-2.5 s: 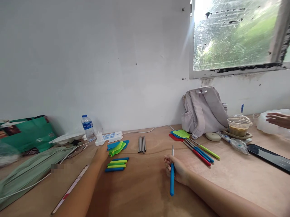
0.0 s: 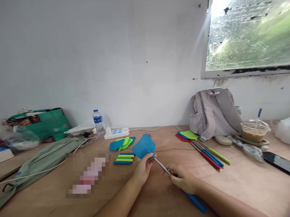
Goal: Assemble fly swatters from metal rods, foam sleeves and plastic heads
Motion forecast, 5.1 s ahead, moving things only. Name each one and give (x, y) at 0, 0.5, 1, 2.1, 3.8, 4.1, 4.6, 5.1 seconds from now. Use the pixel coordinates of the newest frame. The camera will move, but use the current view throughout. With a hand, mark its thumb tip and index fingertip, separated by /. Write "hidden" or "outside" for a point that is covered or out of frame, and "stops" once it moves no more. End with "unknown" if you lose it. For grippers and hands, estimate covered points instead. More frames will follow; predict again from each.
metal rod with blue foam handle: (179, 183) (179, 184) (179, 184) (181, 186) (184, 141) (202, 146) (202, 147) (203, 150)
blue plastic swatter head: (145, 146) (145, 147) (144, 147) (147, 149) (168, 121) (187, 134) stops
left hand: (152, 154)/(148, 153) (153, 154)/(150, 153) (155, 154)/(151, 153) (158, 158)/(155, 156) (125, 145)/(124, 145) (123, 150)/(124, 150) (122, 151)/(127, 149) (124, 151)/(126, 155)
right hand: (172, 179)/(164, 178) (172, 178)/(164, 176) (171, 177)/(166, 177) (172, 179)/(166, 177) (186, 147)/(185, 149) (201, 146)/(201, 148) (198, 147)/(196, 148) (157, 154)/(152, 148)

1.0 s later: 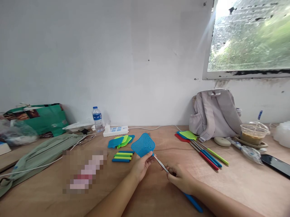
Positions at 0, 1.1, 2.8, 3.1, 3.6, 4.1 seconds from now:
metal rod with blue foam handle: (177, 183) (179, 185) (183, 141) (201, 146) (201, 147) (203, 150)
blue plastic swatter head: (144, 145) (146, 147) (168, 120) (186, 133) stops
left hand: (153, 152)/(150, 152) (157, 157)/(154, 155) (123, 143)/(123, 143) (121, 147)/(123, 147) (121, 148)/(126, 147) (122, 149)/(125, 153)
right hand: (170, 176)/(164, 176) (170, 178)/(164, 176) (185, 147)/(184, 149) (200, 146)/(200, 149) (197, 147)/(195, 148) (155, 153)/(151, 147)

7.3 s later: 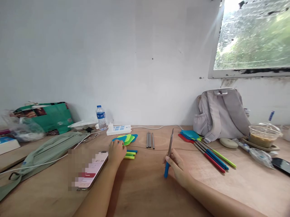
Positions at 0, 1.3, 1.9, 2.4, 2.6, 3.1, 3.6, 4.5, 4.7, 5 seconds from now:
blue foam sleeve: (167, 170) (175, 169) (172, 169) (174, 168) (174, 168) stops
metal rod: (171, 143) (185, 147) (173, 146) (160, 156) (160, 157) (159, 158) stops
blue plastic swatter head: (118, 139) (126, 136) (136, 137) (136, 139) (136, 140) (137, 138) (140, 140) stops
left hand: (123, 145)/(124, 145) (129, 144)/(128, 143) (144, 146)/(141, 145) (146, 145)/(143, 145) (147, 146)/(143, 144) (149, 147)/(144, 144) (152, 149)/(148, 148) (140, 140)/(137, 137) (141, 141)/(137, 137) (144, 141)/(139, 137)
right hand: (167, 157)/(165, 160) (180, 154)/(175, 161) (172, 156)/(168, 163) (166, 165)/(170, 171) (165, 167)/(170, 173) (165, 167)/(169, 174) (164, 166)/(168, 173) stops

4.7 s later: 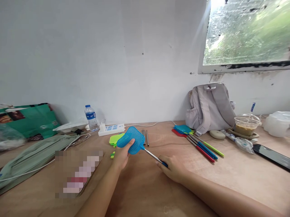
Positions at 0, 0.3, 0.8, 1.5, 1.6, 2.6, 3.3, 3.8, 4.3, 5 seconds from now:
blue foam sleeve: (165, 165) (167, 166) (180, 165) (207, 142) (207, 142) (211, 150) stops
metal rod: (153, 156) (155, 156) (162, 156) (196, 137) (196, 136) hidden hidden hidden hidden hidden
blue plastic swatter head: (132, 140) (133, 140) (141, 145) (184, 128) stops
lime foam sleeve: (112, 157) (112, 157) (112, 157) (112, 157) (112, 157) (126, 157) (126, 160) (149, 164) (163, 165) (163, 167)
metal rod: (147, 138) (147, 138) (147, 138) (147, 138) (147, 138) (148, 138) (154, 141) (172, 139) (180, 145) (166, 146)
left hand: (135, 140)/(130, 136) (137, 140)/(132, 137) (120, 136)/(122, 137) (123, 149)/(126, 150) (123, 150)/(126, 150) (122, 156)/(125, 157) (124, 162)/(125, 160) (150, 165)/(150, 160) (164, 164)/(166, 159) (133, 145)/(136, 144)
right hand: (158, 162)/(162, 169) (158, 162)/(162, 168) (182, 169)/(173, 163) (202, 141)/(201, 141) (202, 142)/(201, 142) (149, 152)/(147, 147) (158, 147)/(160, 145) (171, 146)/(170, 154) (168, 152)/(167, 153) (162, 155)/(160, 163)

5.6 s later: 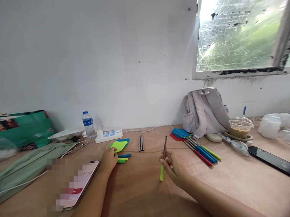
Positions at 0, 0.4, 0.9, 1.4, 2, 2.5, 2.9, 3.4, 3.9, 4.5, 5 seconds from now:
lime foam sleeve: (162, 173) (163, 172) (164, 174) (162, 174) (159, 172) (156, 170) (156, 169) (158, 168) (161, 167) (175, 154) (201, 148)
metal rod: (165, 149) (166, 149) (165, 151) (161, 153) (146, 155) (141, 158) (141, 157) (144, 158) (148, 157) (164, 147) (194, 142)
lime plastic swatter head: (118, 145) (119, 147) (119, 146) (117, 141) (119, 141) (118, 139) (118, 139) (121, 139) (128, 138) (145, 135) (184, 134)
left hand: (114, 153)/(117, 150) (113, 154)/(116, 151) (114, 154)/(116, 151) (113, 146)/(112, 145) (132, 145)/(128, 142) (134, 146)/(133, 145) (134, 146)/(132, 145) (136, 148)/(133, 146) (144, 148)/(142, 146) (118, 147)/(118, 149) (117, 152)/(118, 155)
right hand: (162, 161)/(162, 157) (162, 157)/(161, 161) (160, 161)/(161, 166) (157, 162)/(159, 168) (148, 162)/(150, 167) (148, 167)/(150, 172) (149, 165)/(150, 171) (151, 164)/(152, 170) (153, 162)/(154, 167) (173, 153)/(172, 154) (198, 146)/(199, 152)

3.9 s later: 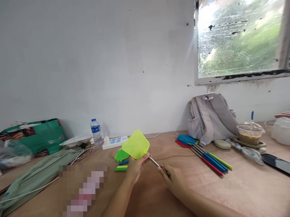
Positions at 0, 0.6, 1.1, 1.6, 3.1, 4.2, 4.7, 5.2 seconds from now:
lime foam sleeve: (168, 174) (182, 161) (208, 154) hidden (207, 167) stops
metal rod: (155, 163) (171, 154) (200, 148) (197, 147) (196, 152) stops
lime plastic swatter head: (136, 145) (151, 141) (190, 140) (186, 139) stops
green foam sleeve: (121, 169) (121, 169) (121, 169) (121, 169) (140, 170) (167, 175) (165, 177) (166, 181)
metal rod: (149, 150) (149, 150) (149, 150) (149, 150) (163, 155) (173, 152) (167, 157) (167, 156)
left hand: (150, 154)/(148, 152) (125, 154)/(124, 155) (123, 159)/(124, 161) (125, 163)/(127, 162) (142, 162)/(142, 162) (169, 180)/(168, 180) (168, 181)/(166, 181) (122, 158)/(123, 155)
right hand: (159, 169)/(161, 175) (179, 160)/(179, 161) (205, 153)/(207, 159) (197, 154)/(193, 152) (170, 162)/(170, 166) (168, 160)/(170, 164) (164, 169)/(166, 172) (166, 165)/(167, 175)

